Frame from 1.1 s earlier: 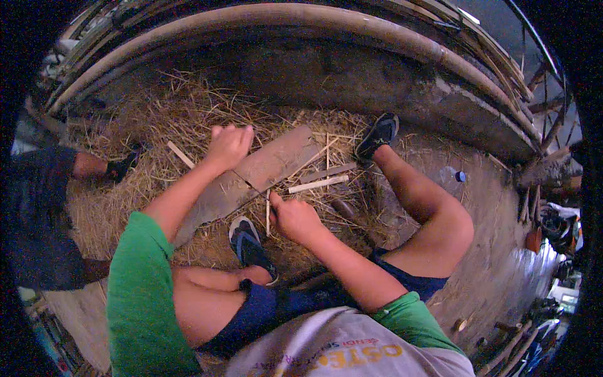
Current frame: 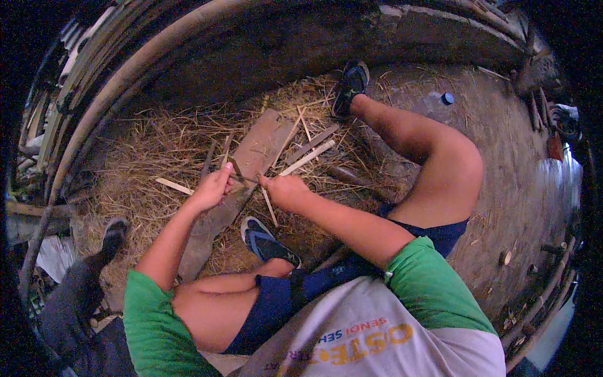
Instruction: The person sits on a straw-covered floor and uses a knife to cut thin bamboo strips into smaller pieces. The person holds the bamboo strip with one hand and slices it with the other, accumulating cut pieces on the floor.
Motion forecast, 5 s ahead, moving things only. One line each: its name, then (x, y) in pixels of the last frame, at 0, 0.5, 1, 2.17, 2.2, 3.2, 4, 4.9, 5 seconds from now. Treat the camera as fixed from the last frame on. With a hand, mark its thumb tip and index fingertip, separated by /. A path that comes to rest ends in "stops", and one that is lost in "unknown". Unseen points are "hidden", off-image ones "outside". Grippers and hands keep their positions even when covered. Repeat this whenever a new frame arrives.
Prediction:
dark-bladed knife: (247, 179) (242, 186) (252, 186) (270, 156) (268, 156) (285, 142) (234, 172) (233, 178) (229, 176)
short bamboo piece: (236, 181) (231, 190) (235, 186) (223, 185) (222, 185) (222, 181) (231, 177) stops
left hand: (230, 164)/(229, 184) (219, 178)/(224, 191) (222, 178)/(227, 190) (218, 176)/(218, 182) (218, 176)/(218, 182) (225, 179)/(222, 179) (241, 176)/(237, 170) (242, 180)/(241, 175) (241, 180)/(240, 176)
right hand: (274, 193)/(265, 183) (271, 198)/(265, 191) (279, 196)/(275, 193) (269, 179)/(281, 166) (270, 179)/(281, 165) (284, 165)/(299, 154) (251, 198)/(259, 186) (253, 203)/(260, 192) (255, 203)/(261, 193)

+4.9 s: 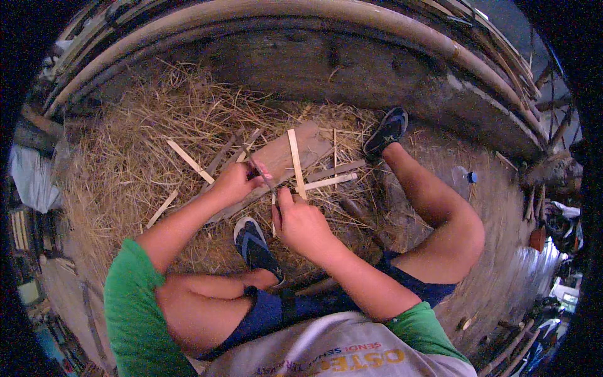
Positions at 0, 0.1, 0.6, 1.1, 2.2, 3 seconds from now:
short bamboo piece: (254, 175) (252, 175) (254, 175) (255, 173) (266, 170) (257, 175)
left hand: (265, 179)/(264, 174) (265, 180)/(263, 175) (266, 180)/(262, 177) (262, 182)/(255, 175) (274, 125)/(260, 142) (249, 160)/(249, 183)

